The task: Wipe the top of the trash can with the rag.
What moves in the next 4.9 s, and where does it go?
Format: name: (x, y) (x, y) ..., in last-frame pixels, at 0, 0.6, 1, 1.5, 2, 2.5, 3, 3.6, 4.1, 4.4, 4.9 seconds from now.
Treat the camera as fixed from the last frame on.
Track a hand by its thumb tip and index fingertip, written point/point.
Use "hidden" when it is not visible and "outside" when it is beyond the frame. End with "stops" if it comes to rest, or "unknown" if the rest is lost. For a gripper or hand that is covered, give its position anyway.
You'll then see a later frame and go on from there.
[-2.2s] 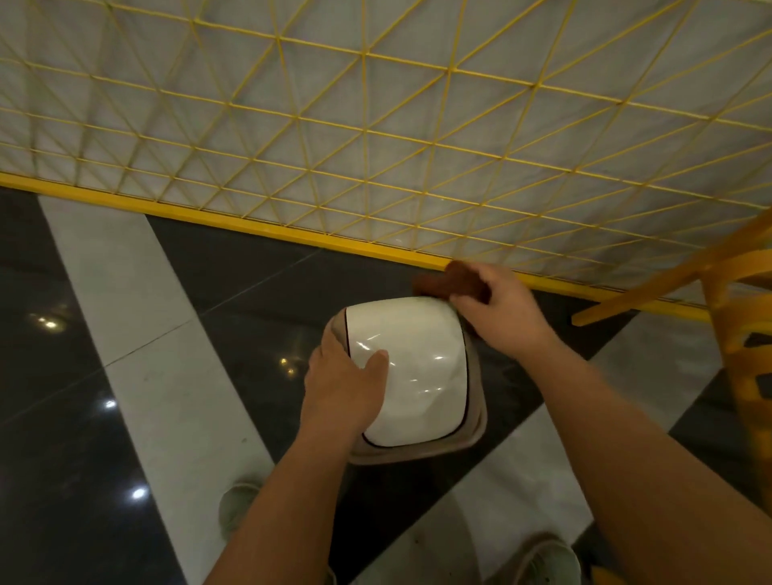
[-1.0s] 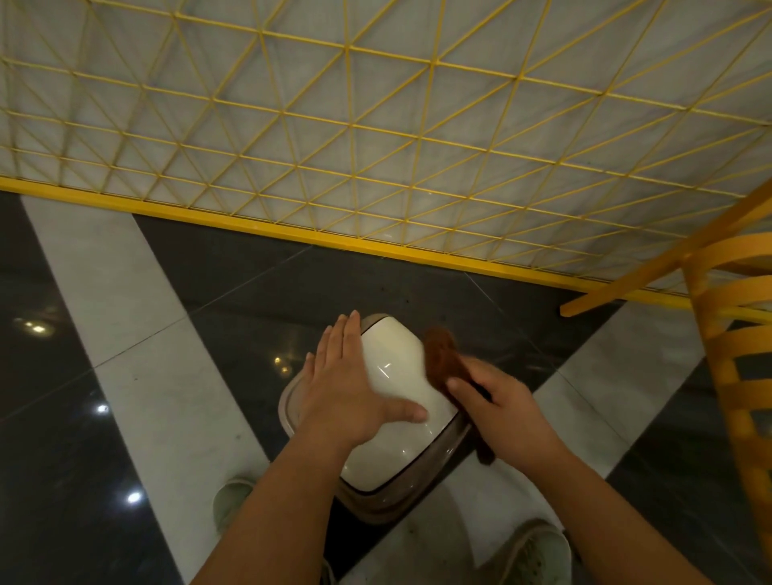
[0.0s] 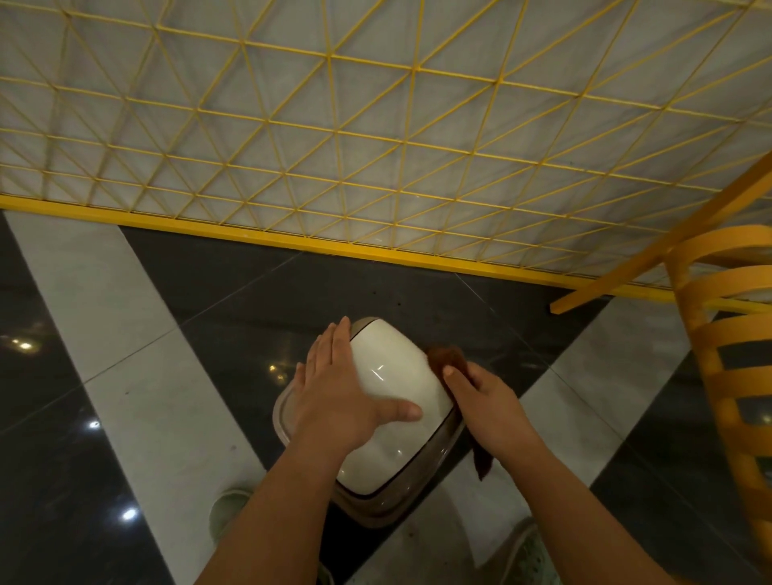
brown rag: (449, 364) (446, 352) (431, 344) (376, 351) (412, 313) (430, 358) (500, 443) (505, 365) (456, 414) (478, 446) (513, 483)
small beige trash can with white swing lid: (374, 414) (375, 414) (375, 423) (356, 444) (384, 433) (399, 447) (427, 420) (428, 362) (442, 368) (440, 380) (441, 379)
left hand: (420, 403)/(339, 309) (421, 397)/(336, 311) (383, 372)/(327, 326) (323, 355)/(323, 337) (349, 418)/(339, 349) (371, 439)/(357, 353) (400, 422)/(373, 344) (418, 375)/(370, 310) (408, 367)/(372, 317) stops
right hand: (445, 362)/(431, 373) (443, 352)/(432, 363) (432, 356)/(430, 349) (365, 406)/(359, 368) (408, 346)/(408, 317) (415, 409)/(410, 370) (475, 488)/(475, 450) (483, 391)/(487, 365) (426, 455)/(425, 414) (450, 487)/(461, 449) (511, 480)/(514, 456)

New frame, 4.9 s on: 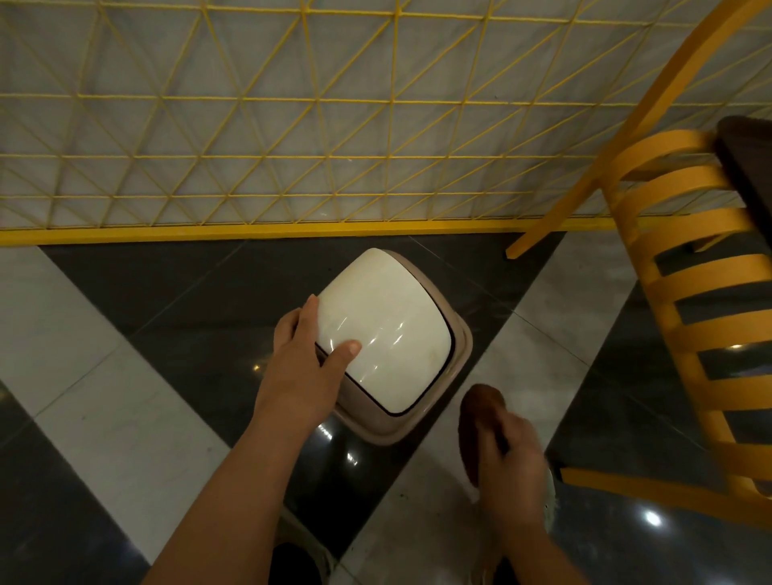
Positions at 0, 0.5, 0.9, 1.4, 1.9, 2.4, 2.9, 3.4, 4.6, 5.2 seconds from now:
brown rag: (478, 426) (467, 350) (450, 369) (423, 394) (493, 369) (456, 361) (425, 293) (342, 299) (467, 349) (446, 393)
small beige trash can with white swing lid: (388, 339) (380, 340) (384, 338) (383, 332) (376, 330) (370, 335) (360, 338) (361, 340) (364, 334) (363, 334)
left hand: (350, 339)/(309, 291) (350, 338)/(308, 293) (348, 337)/(309, 293) (347, 334)/(307, 291) (344, 324)/(290, 261) (337, 378)/(298, 286) (310, 359)/(281, 282) (287, 341)/(299, 281) (328, 348)/(307, 274) (331, 345)/(306, 274)
right hand: (476, 424)/(475, 401) (433, 364)/(451, 332) (433, 381)/(433, 362) (392, 428)/(389, 389) (508, 352)/(513, 335) (451, 356)/(453, 344) (412, 299)/(432, 257) (336, 362)/(314, 328) (461, 339)/(457, 323) (444, 374)/(438, 378)

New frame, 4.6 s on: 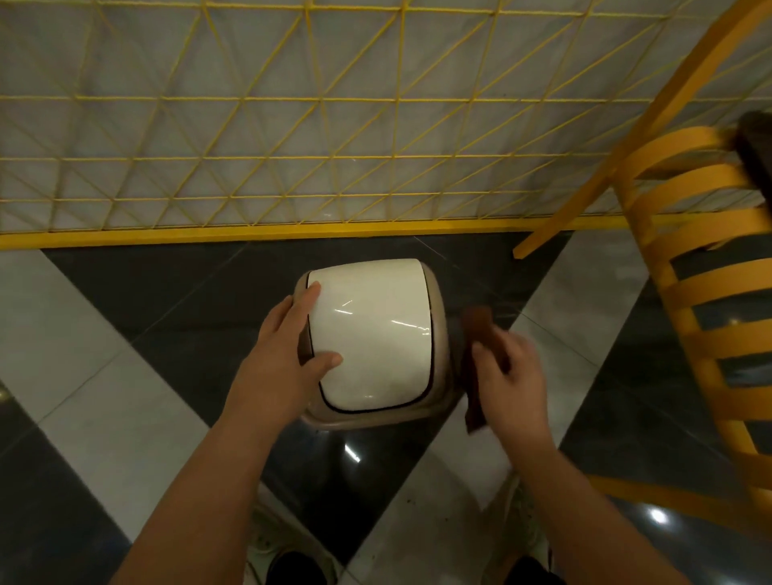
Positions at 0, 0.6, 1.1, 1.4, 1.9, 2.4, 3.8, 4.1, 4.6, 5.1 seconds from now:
brown rag: (479, 356) (457, 401) (406, 467) (304, 461) (282, 281) (338, 262) (365, 408) (436, 440) (456, 410) (446, 402)
left hand: (335, 355)/(313, 280) (338, 352)/(312, 279) (344, 367)/(319, 321) (292, 434)/(305, 417) (286, 300)/(280, 265) (346, 265)/(346, 249) (408, 414)/(380, 392) (427, 432)/(427, 408) (353, 436)/(344, 432) (365, 414)/(320, 409)
right hand: (472, 346)/(468, 329) (454, 381)/(448, 386) (419, 436)/(410, 423) (338, 463)/(328, 415) (433, 335)/(458, 295) (428, 339)/(443, 298) (429, 339)/(444, 297) (447, 369)/(461, 338) (468, 384)/(476, 374) (457, 384)/(456, 374)

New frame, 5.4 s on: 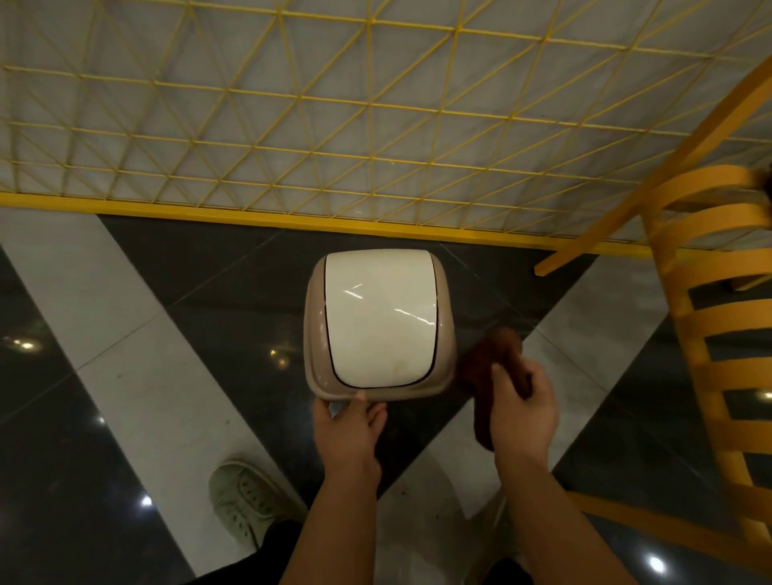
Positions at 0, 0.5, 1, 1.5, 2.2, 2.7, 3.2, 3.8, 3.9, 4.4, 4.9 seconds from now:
brown rag: (492, 378) (400, 270) (371, 357) (507, 359) (451, 387) (443, 386) (400, 439) (440, 476) (437, 491) (488, 377) (502, 349)
small beige trash can with white swing lid: (380, 322) (372, 322) (372, 319) (397, 320) (381, 310) (382, 308) (380, 297) stops
left hand: (367, 391)/(335, 377) (317, 305)/(323, 261) (306, 277)/(341, 261) (324, 294)/(348, 267) (323, 358)/(329, 346) (320, 356)/(329, 346) (335, 380)/(345, 380) (435, 448)/(431, 387) (442, 441)/(443, 391) (446, 367)/(486, 339) (507, 299)/(502, 250)
right hand: (499, 369)/(508, 353) (390, 297)/(400, 263) (365, 401)/(345, 369) (509, 348)/(508, 320) (447, 384)/(443, 360) (442, 387)/(437, 362) (405, 423)/(394, 396) (538, 387)/(512, 337) (548, 384)/(519, 338) (535, 359)/(510, 308) (532, 338)/(474, 324)

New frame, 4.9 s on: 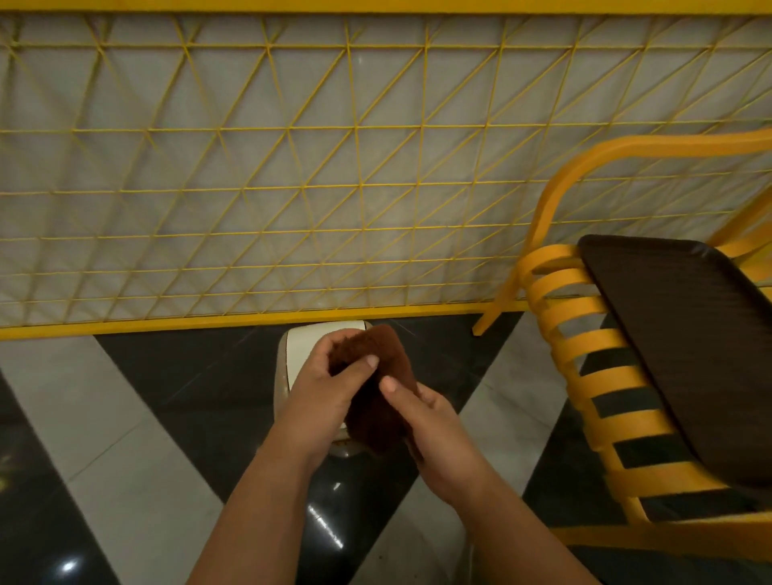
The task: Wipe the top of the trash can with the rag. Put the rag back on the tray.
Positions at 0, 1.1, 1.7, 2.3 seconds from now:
brown rag: (378, 386) (426, 322) (688, 349) (718, 359)
left hand: (376, 356)/(368, 328) (397, 332)/(390, 315) (451, 350)/(450, 337) (507, 352)/(513, 340)
right hand: (388, 376)/(366, 374) (441, 323)/(446, 291) (711, 345)/(724, 327) (647, 328)/(677, 325)

